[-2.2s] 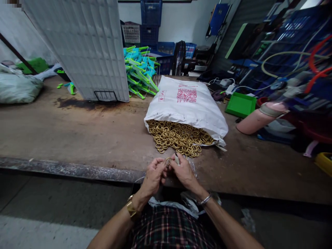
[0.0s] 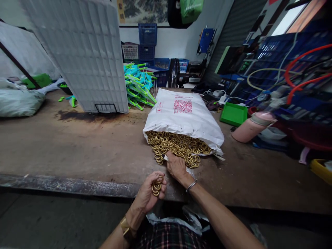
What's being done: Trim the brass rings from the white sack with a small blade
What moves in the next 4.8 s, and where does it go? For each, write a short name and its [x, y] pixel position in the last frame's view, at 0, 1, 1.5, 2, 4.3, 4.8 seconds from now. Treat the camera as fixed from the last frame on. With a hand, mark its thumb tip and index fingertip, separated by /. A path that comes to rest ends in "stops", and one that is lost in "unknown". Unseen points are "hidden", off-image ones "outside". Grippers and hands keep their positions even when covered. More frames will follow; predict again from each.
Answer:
small blade with pale handle: [167, 158] [179, 172] [179, 170] [177, 169] [179, 172] [179, 175]
handful of brass rings: [157, 187] [169, 177] [169, 174] [169, 173] [167, 175] [170, 180]
left hand: [159, 173]/[162, 176] [169, 173]/[168, 177] [169, 172]/[168, 177] [170, 172]/[168, 178] [169, 173]/[170, 177] [172, 178]/[172, 182]
right hand: [169, 159]/[167, 158] [170, 172]/[173, 177] [171, 169]/[173, 176] [171, 167]/[171, 173] [168, 172]/[171, 176] [171, 174]/[173, 185]

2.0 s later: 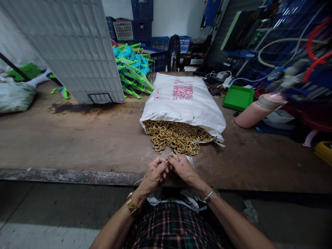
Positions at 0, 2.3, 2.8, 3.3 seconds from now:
handful of brass rings: [167, 162] [166, 164] [168, 168] [167, 171]
left hand: [167, 161]/[166, 166] [167, 162]/[168, 165] [170, 167]/[170, 170] [169, 168]/[168, 173]
right hand: [169, 157]/[170, 162] [166, 161]/[169, 164] [169, 163]/[172, 172] unknown

